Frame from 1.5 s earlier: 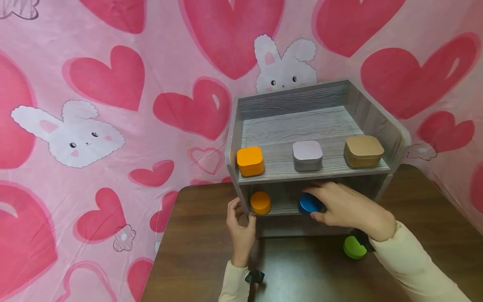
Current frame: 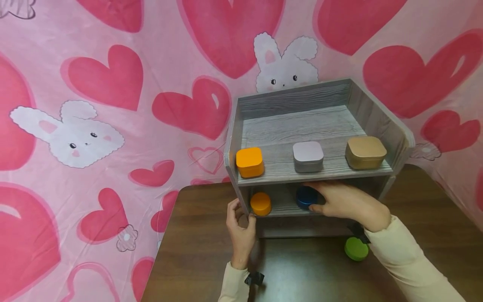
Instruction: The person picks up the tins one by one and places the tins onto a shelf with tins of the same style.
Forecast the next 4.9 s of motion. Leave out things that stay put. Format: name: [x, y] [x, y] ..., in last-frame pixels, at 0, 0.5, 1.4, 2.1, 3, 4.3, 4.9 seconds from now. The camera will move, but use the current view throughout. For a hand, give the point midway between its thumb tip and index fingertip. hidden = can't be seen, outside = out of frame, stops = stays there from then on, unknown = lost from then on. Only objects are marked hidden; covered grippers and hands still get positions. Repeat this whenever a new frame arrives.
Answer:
right hand: [307, 198] [332, 210] [353, 244] [354, 252] [356, 252] [352, 255] [352, 251]

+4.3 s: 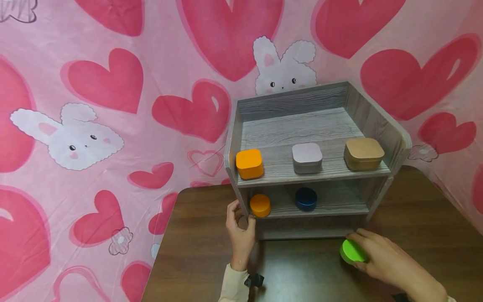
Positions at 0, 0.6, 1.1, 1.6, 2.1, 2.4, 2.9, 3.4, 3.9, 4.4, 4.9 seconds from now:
round green tin: [352, 252] [353, 246] [352, 241] [348, 229] [344, 216] [343, 209] [341, 201] [339, 198] stops
right hand: [351, 256] [352, 252] [352, 245] [346, 234] [342, 220] [341, 212] [339, 204] stops

